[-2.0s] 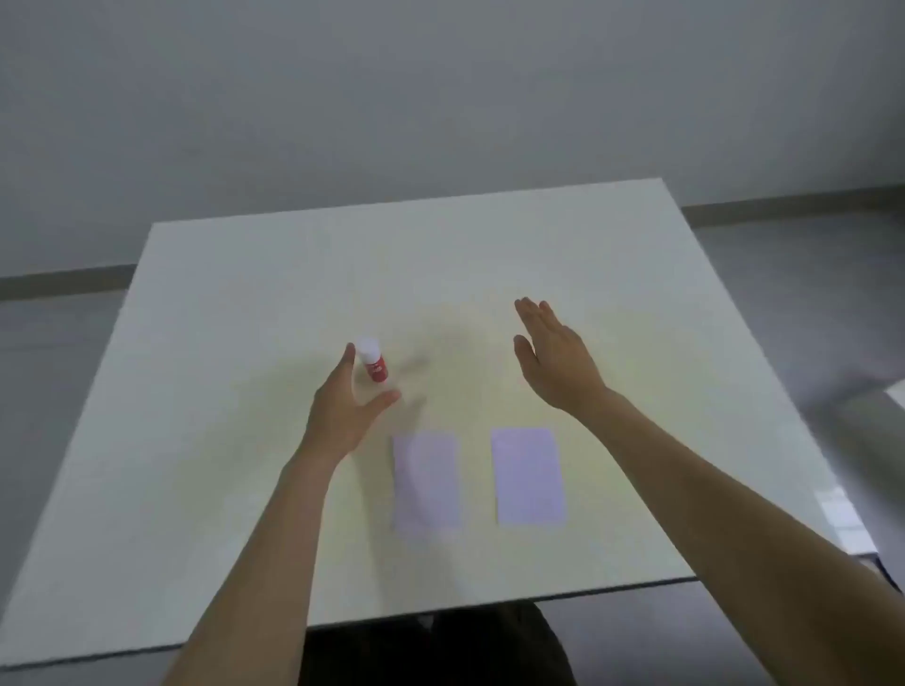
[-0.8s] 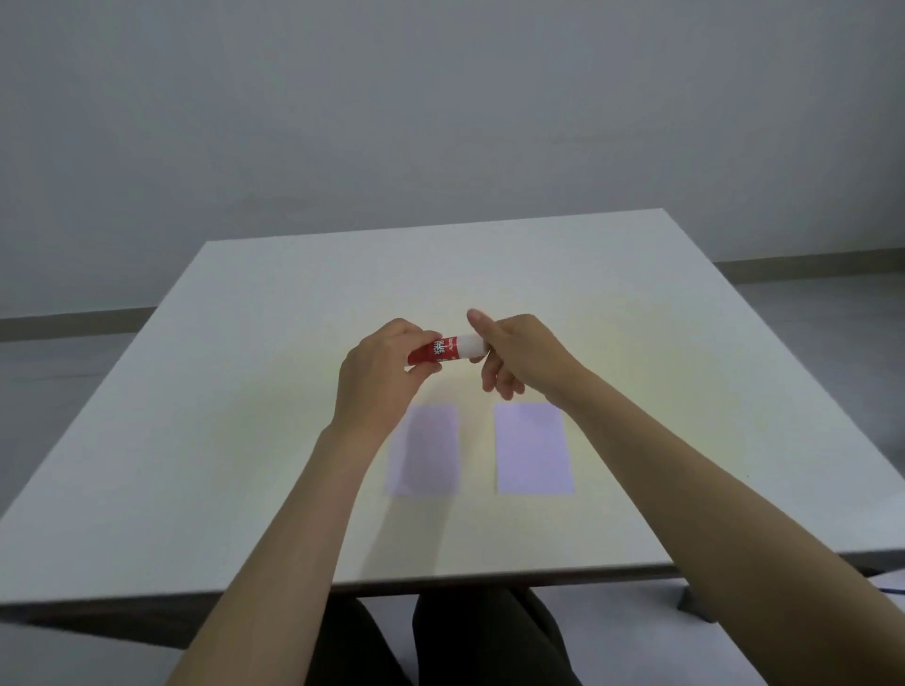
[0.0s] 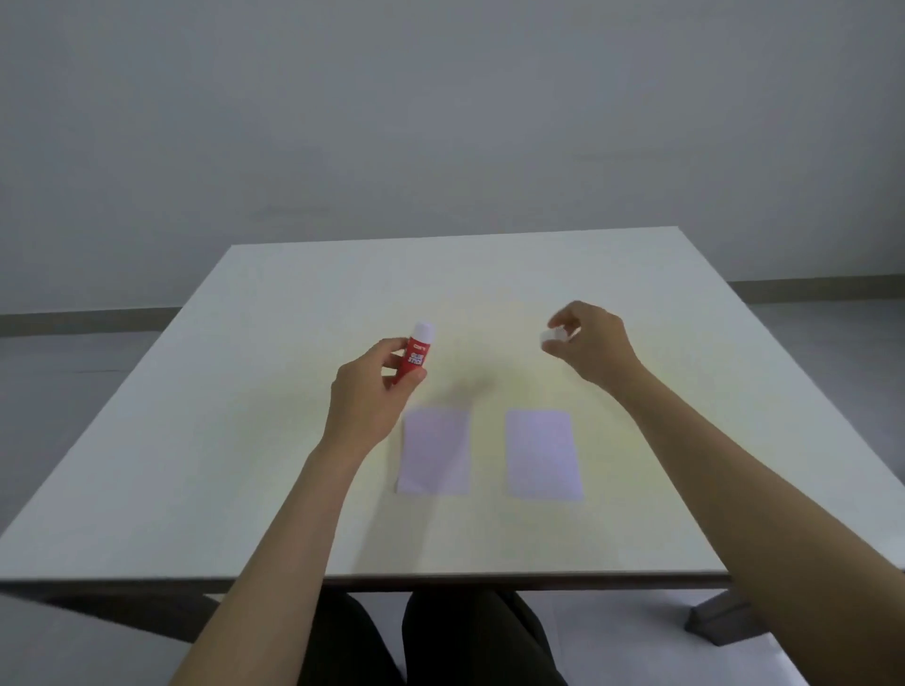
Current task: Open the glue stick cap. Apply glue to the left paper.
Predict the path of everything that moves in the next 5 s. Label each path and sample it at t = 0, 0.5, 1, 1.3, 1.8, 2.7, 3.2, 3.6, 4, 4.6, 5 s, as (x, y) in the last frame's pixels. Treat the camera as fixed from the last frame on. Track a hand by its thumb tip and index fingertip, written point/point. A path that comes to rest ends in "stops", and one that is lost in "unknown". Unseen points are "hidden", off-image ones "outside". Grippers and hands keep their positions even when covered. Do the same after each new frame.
red glue stick: (414, 354) (410, 362) (423, 343) (441, 334) (447, 336) (450, 347) (457, 411) (443, 450) (458, 448) (481, 437) (470, 441)
white glue stick cap: (553, 337) (565, 361) stops
left hand: (420, 366)/(415, 345) (415, 363)/(418, 356) (431, 335)/(428, 330) (449, 324)/(452, 322) (449, 328)/(451, 323) (454, 348)/(458, 334) (416, 472)/(418, 397) (421, 485)/(421, 405) (420, 486)/(421, 406) (420, 486)/(421, 405) (425, 496)/(422, 408)
right hand: (547, 340)/(551, 328) (563, 366)/(557, 353) (432, 395)/(445, 355) (462, 355)/(452, 359) (472, 349)/(455, 355) (478, 331)/(463, 379) (460, 411)/(454, 399) (445, 452)/(431, 440) (458, 452)/(447, 441) (488, 439)/(471, 430) (475, 445)/(455, 436)

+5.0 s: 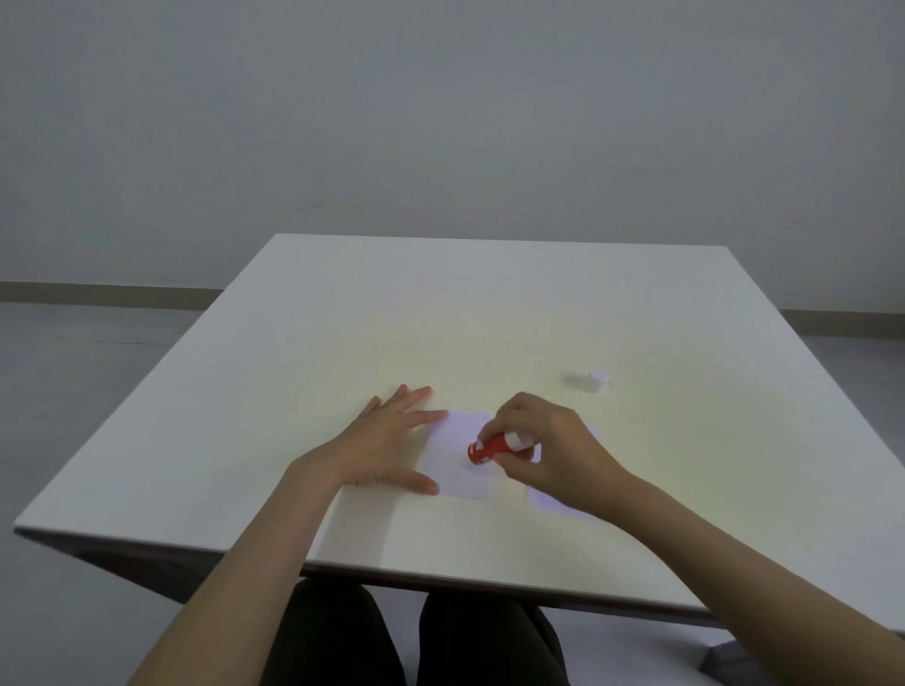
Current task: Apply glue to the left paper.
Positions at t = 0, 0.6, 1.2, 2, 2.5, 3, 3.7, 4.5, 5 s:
red glue stick: (495, 447) (448, 415) (469, 410) (486, 443) (497, 433) (509, 407) (517, 386) (433, 356) (401, 349)
left hand: (444, 498)/(447, 409) (441, 488)/(451, 411) (440, 487)/(447, 408) (440, 490)/(446, 408) (440, 488)/(447, 407) (440, 487)/(447, 407) (441, 484)/(448, 409) (441, 351)/(449, 365) (402, 345)/(407, 364)
right hand: (499, 452)/(480, 440) (449, 416)/(449, 396) (476, 411)/(474, 391) (491, 445)/(491, 432) (504, 437)/(504, 416) (514, 409)/(519, 391) (536, 379)/(539, 374) (564, 399)/(565, 389) (605, 409)/(599, 399)

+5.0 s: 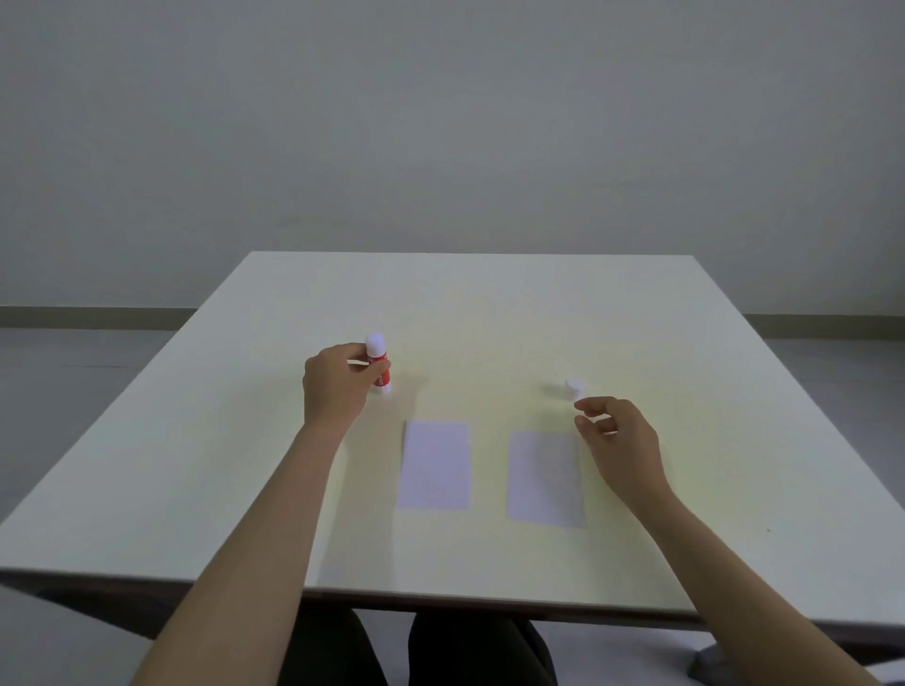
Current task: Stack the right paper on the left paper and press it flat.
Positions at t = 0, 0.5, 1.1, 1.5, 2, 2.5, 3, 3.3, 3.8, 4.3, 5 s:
light purple paper: (436, 465) (436, 465) (435, 455) (498, 411) (528, 385) (551, 430) (546, 469) (547, 472) (546, 476) (547, 477) (539, 480)
left hand: (380, 360)/(385, 379) (383, 366)/(342, 331) (338, 388)/(304, 371) (411, 414)/(415, 432) (494, 399)/(488, 392) (516, 424)/(510, 415) (512, 461)/(507, 449) (512, 466)/(507, 453) (511, 469)/(511, 454) (531, 478)/(539, 438) (526, 512)/(526, 437)
right hand: (582, 417)/(576, 407) (459, 473)/(460, 463) (436, 522)/(431, 534) (538, 386)/(525, 395) (581, 425)/(568, 428) (593, 440)/(591, 449) (589, 481)/(587, 490) (592, 485)/(590, 493) (595, 491)/(591, 496) (597, 491)/(594, 485) (581, 514)/(550, 489)

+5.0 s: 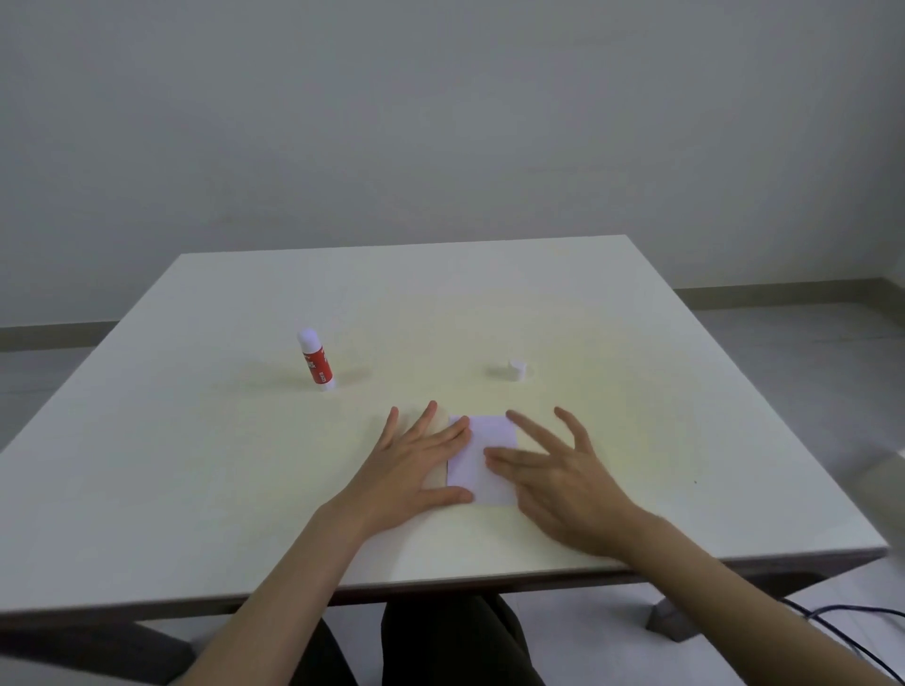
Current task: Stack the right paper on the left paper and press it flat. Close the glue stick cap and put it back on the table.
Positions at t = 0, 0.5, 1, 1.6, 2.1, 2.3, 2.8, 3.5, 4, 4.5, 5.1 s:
light purple paper: (482, 460) (482, 460) (482, 460) (482, 460) (482, 460) (482, 460) (482, 460) (430, 451) stops
left hand: (472, 491)/(472, 419) (474, 493)/(471, 416) (473, 491)/(465, 408) (476, 491)/(465, 407) (474, 490)/(464, 409) (473, 491)/(465, 410) (476, 500)/(465, 411) (422, 498)/(410, 406) (422, 496)/(415, 405) (420, 491)/(413, 403) (366, 411)/(355, 378)
right hand: (526, 487)/(498, 467) (536, 460)/(503, 442) (534, 461)/(505, 442) (492, 495)/(461, 477) (532, 522)/(489, 498) (550, 469)/(513, 449) (536, 446)/(505, 427) (467, 454)/(442, 434) (463, 446)/(442, 424) (480, 471)/(464, 458) (472, 470)/(456, 451)

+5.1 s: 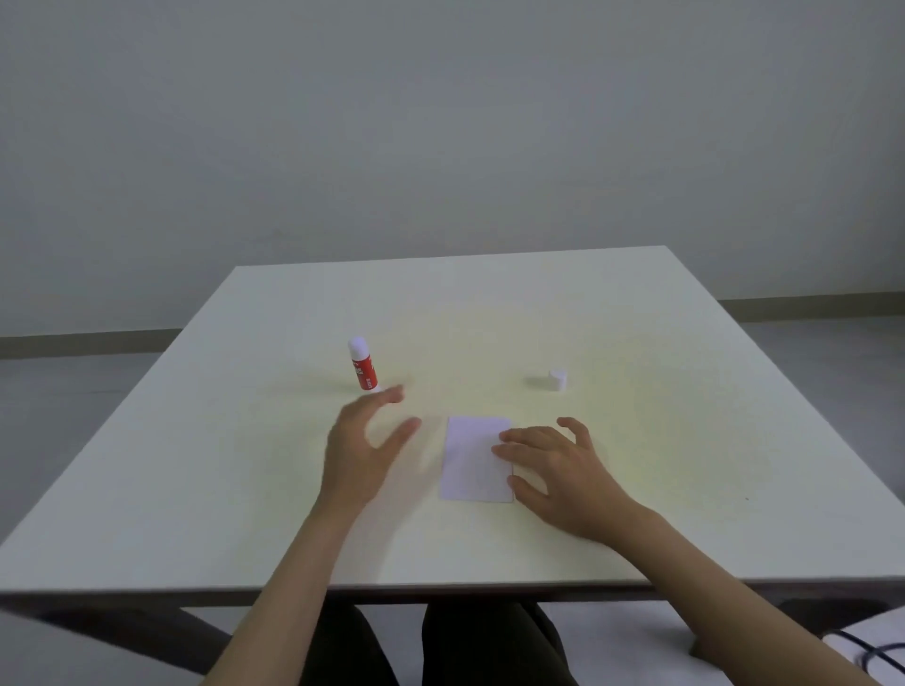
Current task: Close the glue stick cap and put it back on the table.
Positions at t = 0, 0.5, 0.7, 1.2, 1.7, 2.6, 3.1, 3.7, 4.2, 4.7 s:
red glue stick: (363, 365) (381, 361) (431, 360) (458, 368) (468, 351) (463, 365) (437, 370) (450, 382) (453, 394) (414, 345)
white glue stick cap: (557, 380) (557, 380) (557, 380) (557, 380) (557, 380) (557, 380) (552, 384) (485, 370) (473, 386) (415, 327)
left hand: (413, 417)/(402, 385) (387, 351)/(390, 375) (434, 358)/(445, 350) (466, 368)/(470, 356) (479, 351)/(481, 337) (490, 360)/(466, 356) (451, 378)/(449, 354) (466, 384)/(465, 360) (470, 395)/(470, 375) (431, 351)/(404, 351)
right hand: (515, 477)/(498, 459) (461, 419)/(444, 384) (444, 401)/(423, 370) (436, 420)/(468, 402) (451, 398)/(483, 387) (440, 413)/(483, 407) (551, 386)/(542, 372) (484, 381)/(483, 363) (472, 369)/(478, 371) (522, 356)/(518, 404)

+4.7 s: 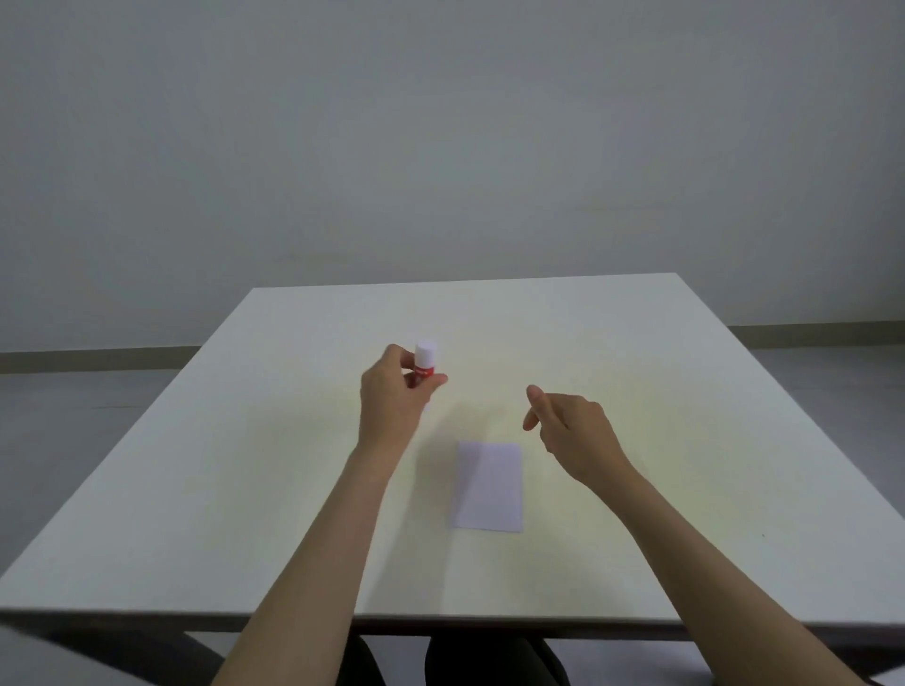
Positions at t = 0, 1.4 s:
red glue stick: (424, 371) (410, 392)
white glue stick cap: (426, 352) (406, 372)
left hand: (442, 377)/(415, 376) (429, 392)/(406, 385)
right hand: (532, 383)/(528, 431) (503, 469)/(493, 445)

